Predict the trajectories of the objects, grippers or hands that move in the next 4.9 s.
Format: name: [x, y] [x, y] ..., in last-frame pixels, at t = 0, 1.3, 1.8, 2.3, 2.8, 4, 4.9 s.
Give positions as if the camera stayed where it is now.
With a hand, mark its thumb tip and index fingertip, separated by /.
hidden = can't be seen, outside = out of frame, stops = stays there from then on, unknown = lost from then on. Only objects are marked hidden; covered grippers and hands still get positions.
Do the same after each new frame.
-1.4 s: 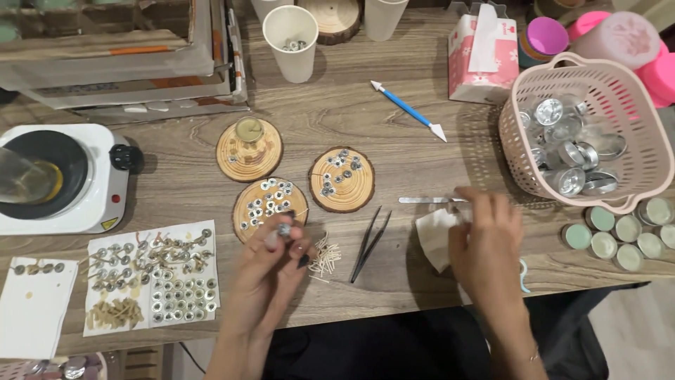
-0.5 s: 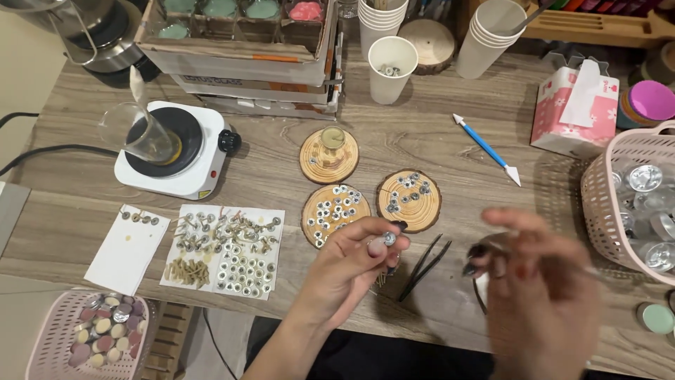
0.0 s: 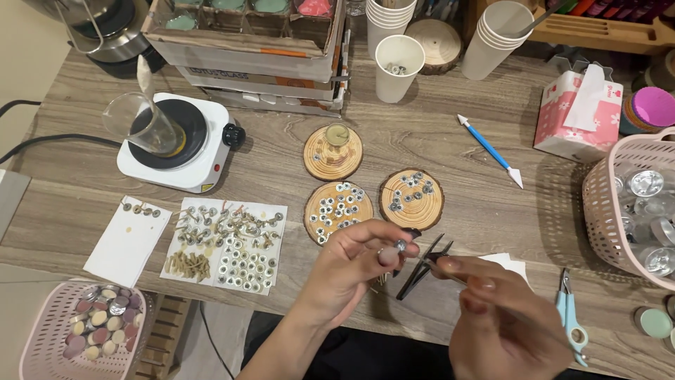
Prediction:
small round metal wick tab: [401, 246] [418, 237] [424, 238] [486, 264] [565, 266] [524, 259] [473, 244]
silver metal tweezers: [496, 301] [450, 236] [454, 240] hidden hidden [583, 279] hidden
white paper tissue: [504, 266] [504, 266] [504, 266] [504, 266] [504, 266] [504, 233] [452, 237]
left hand: [389, 256]/[403, 237] [417, 255]/[413, 223] [421, 254]/[418, 225] [473, 296]/[460, 234] [468, 253]/[471, 226] [494, 239]/[508, 199] [442, 249]/[455, 220]
right hand: [474, 292]/[477, 286] [461, 240]/[444, 229] [455, 243]/[437, 235] [477, 254]/[468, 249] [593, 270]/[587, 264] [595, 286]/[579, 265] [498, 228]/[476, 214]

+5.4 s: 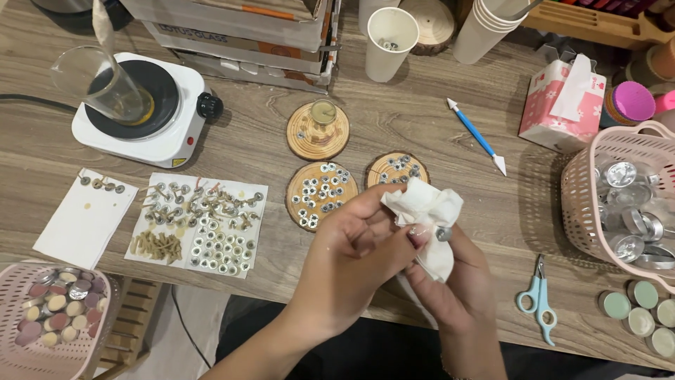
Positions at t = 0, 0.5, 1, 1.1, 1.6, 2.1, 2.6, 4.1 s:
small round metal wick tab: [443, 233] [436, 205] [407, 200] [397, 203] [394, 203] [391, 203] [389, 204] [419, 233]
silver metal tweezers: hidden [480, 211] [466, 272] [451, 270] [425, 281] [423, 226] hidden hidden
white paper tissue: [426, 220] [402, 197] [400, 197] [394, 199] [374, 189] [385, 182] [393, 199] [411, 234]
left hand: [419, 237]/[425, 197] [393, 216]/[404, 190] [382, 233]/[403, 227] [374, 228]/[396, 228] [370, 210]/[391, 215] [373, 206]/[393, 200] [386, 226]/[399, 219] [412, 270]/[413, 247]
right hand: [434, 238]/[421, 211] [484, 215]/[474, 204] [453, 252]/[472, 250] [440, 255]/[456, 253] [402, 254]/[413, 251] [428, 230]/[417, 234] [429, 249]/[441, 240] [439, 265]/[447, 263]

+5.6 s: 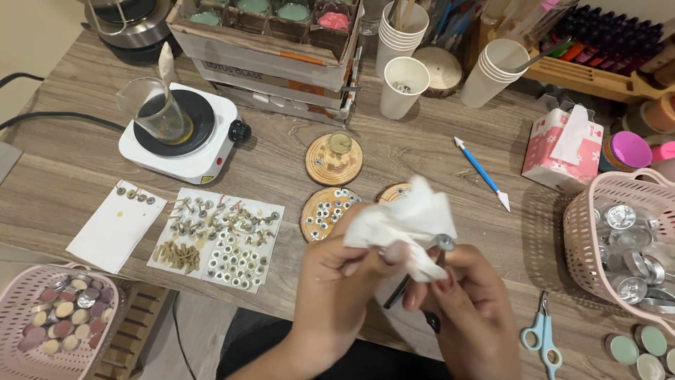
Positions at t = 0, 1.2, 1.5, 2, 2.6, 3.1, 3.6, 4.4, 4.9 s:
small round metal wick tab: [445, 243] [448, 240] [436, 230] [435, 238] [427, 227] [432, 235] [437, 228] hidden hidden
silver metal tweezers: [440, 266] hidden hidden hidden [427, 253] [430, 262] [431, 254] [434, 241] [434, 244]
white paper tissue: [406, 225] [392, 288] [393, 279] [382, 292] [378, 278] [377, 280] [373, 257] [407, 210] [416, 221]
left hand: [402, 254]/[413, 251] [409, 220]/[418, 250] [423, 223]/[425, 258] [421, 225]/[420, 257] [410, 225]/[414, 253] [412, 226]/[417, 254] [425, 253]/[438, 209] [397, 220]/[412, 182] [419, 233]/[437, 211]
right hand: [439, 284]/[426, 258] [450, 256]/[446, 240] [446, 251]/[443, 236] [441, 250]/[443, 236] [435, 257]/[415, 251] [441, 256]/[429, 240] [441, 260]/[424, 254] [436, 252]/[421, 240] [435, 256]/[428, 241]

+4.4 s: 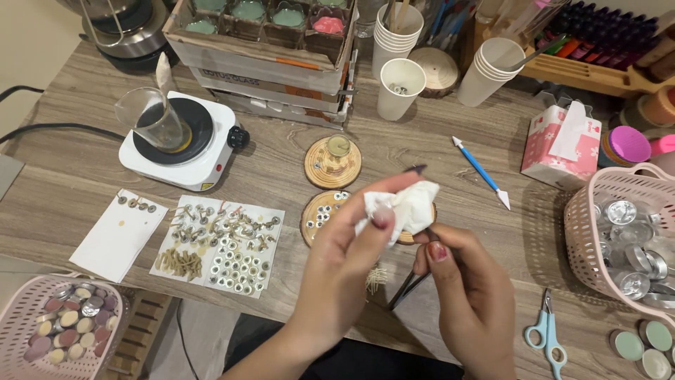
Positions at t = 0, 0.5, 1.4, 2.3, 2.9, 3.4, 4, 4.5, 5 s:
small round metal wick tab: hidden hidden hidden [446, 237] [467, 226] [458, 233] [456, 233] [434, 245] [424, 231]
silver metal tweezers: [432, 239] [432, 242] [425, 250] [444, 250] [458, 250] hidden hidden hidden [423, 256]
white paper tissue: [403, 209] [412, 220] [411, 220] [364, 251] [359, 235] [368, 257] [378, 251] [375, 259] [370, 246]
left hand: [392, 220]/[408, 181] [415, 232]/[433, 209] [408, 229]/[429, 214] [399, 252]/[398, 216] [350, 211]/[390, 211] [403, 244]/[413, 240] [418, 244]/[412, 225] [417, 244]/[428, 270] [408, 227]/[416, 249]
right hand: [434, 250]/[419, 238] [433, 254]/[426, 239] [435, 251]/[416, 261] [448, 256]/[433, 243] [465, 257]/[445, 261] [457, 251]/[455, 234] [453, 252]/[448, 237] [438, 253]/[442, 235] [430, 254]/[414, 239]

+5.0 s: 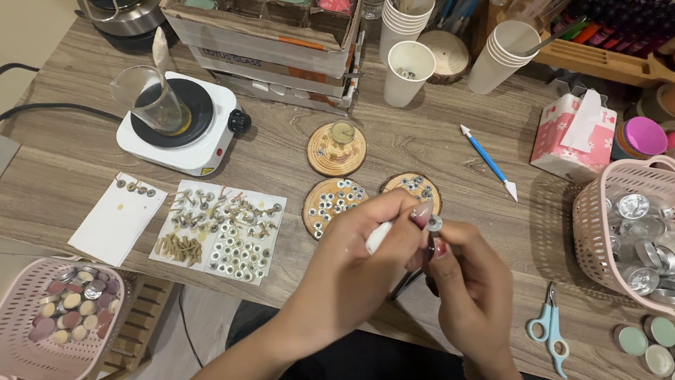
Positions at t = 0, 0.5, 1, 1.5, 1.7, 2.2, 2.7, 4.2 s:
small round metal wick tab: [435, 223] [414, 216] [417, 202] [424, 207] [439, 195] [422, 207] [422, 210] [454, 229]
white paper tissue: [379, 236] [387, 195] [418, 213] [426, 215] [442, 207] [421, 212] [424, 216] [432, 223]
left hand: [419, 218]/[427, 240] [388, 202]/[388, 143] [431, 230]/[415, 168] [431, 225]/[425, 200] [444, 235]/[431, 179] [430, 225]/[423, 191] [429, 219]/[445, 190] [431, 240]/[446, 220]
right hand: [439, 246]/[423, 231] [423, 238]/[414, 226] [426, 231]/[433, 203] [429, 233]/[437, 210] [441, 234]/[445, 205] [427, 230]/[433, 210] [432, 239]/[425, 219] [447, 258]/[430, 249]

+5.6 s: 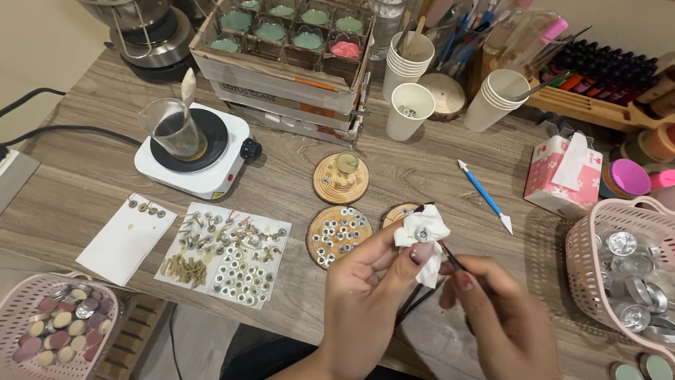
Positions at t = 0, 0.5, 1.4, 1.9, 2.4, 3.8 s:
small round metal wick tab: [423, 233] [441, 258] [444, 258] [464, 258] [466, 286] [430, 249]
silver metal tweezers: [455, 264] [481, 280] [493, 279] [511, 281] [494, 289] [487, 255]
white paper tissue: [423, 239] [438, 256] [438, 256] [437, 257] [447, 282] [386, 286]
left hand: [423, 250]/[438, 232] [431, 271]/[436, 229] [428, 272]/[436, 235] [432, 275]/[434, 225] [428, 276]/[455, 276] [424, 259]/[422, 257]
right hand: [465, 282]/[451, 270] [484, 291]/[469, 283] [503, 294]/[487, 288] [504, 287]/[494, 271] [519, 268]/[508, 260] [502, 246]/[499, 241]

